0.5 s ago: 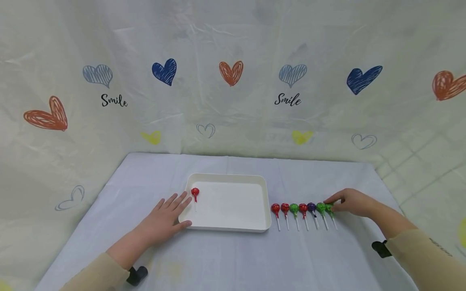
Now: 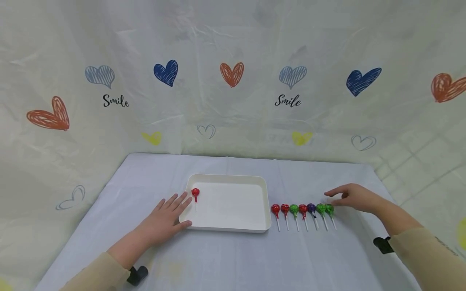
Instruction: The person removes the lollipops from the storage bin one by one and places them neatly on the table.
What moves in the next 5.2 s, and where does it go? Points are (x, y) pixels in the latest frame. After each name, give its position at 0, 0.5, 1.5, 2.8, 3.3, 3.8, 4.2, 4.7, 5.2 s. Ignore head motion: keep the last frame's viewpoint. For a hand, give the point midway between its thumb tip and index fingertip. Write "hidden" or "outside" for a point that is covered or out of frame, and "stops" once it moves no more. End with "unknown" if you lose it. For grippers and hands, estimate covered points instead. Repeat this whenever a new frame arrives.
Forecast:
red lollipop: (196, 196) (196, 196) (196, 196) (196, 196) (196, 196) (195, 196) (199, 198) (203, 194) (216, 189)
right hand: (334, 201) (320, 194) (272, 183) (212, 189) (202, 193) (199, 195) (202, 197) (207, 193) (219, 188)

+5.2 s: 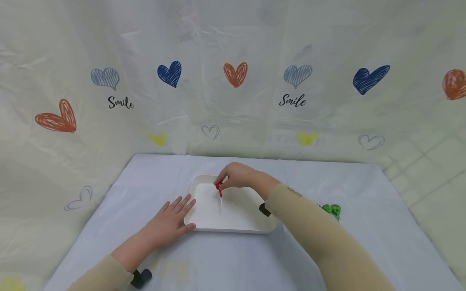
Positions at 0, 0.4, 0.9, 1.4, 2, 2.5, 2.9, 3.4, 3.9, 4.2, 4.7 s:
red lollipop: (220, 190) (233, 187) (258, 189) (284, 195) (315, 202) (343, 208) (349, 211) (346, 213) (349, 213) (349, 213) (345, 213)
right hand: (224, 188) (238, 186) (261, 188) (288, 193) (320, 200) (347, 205) (353, 210) (350, 211) (352, 203) (354, 209) (349, 210)

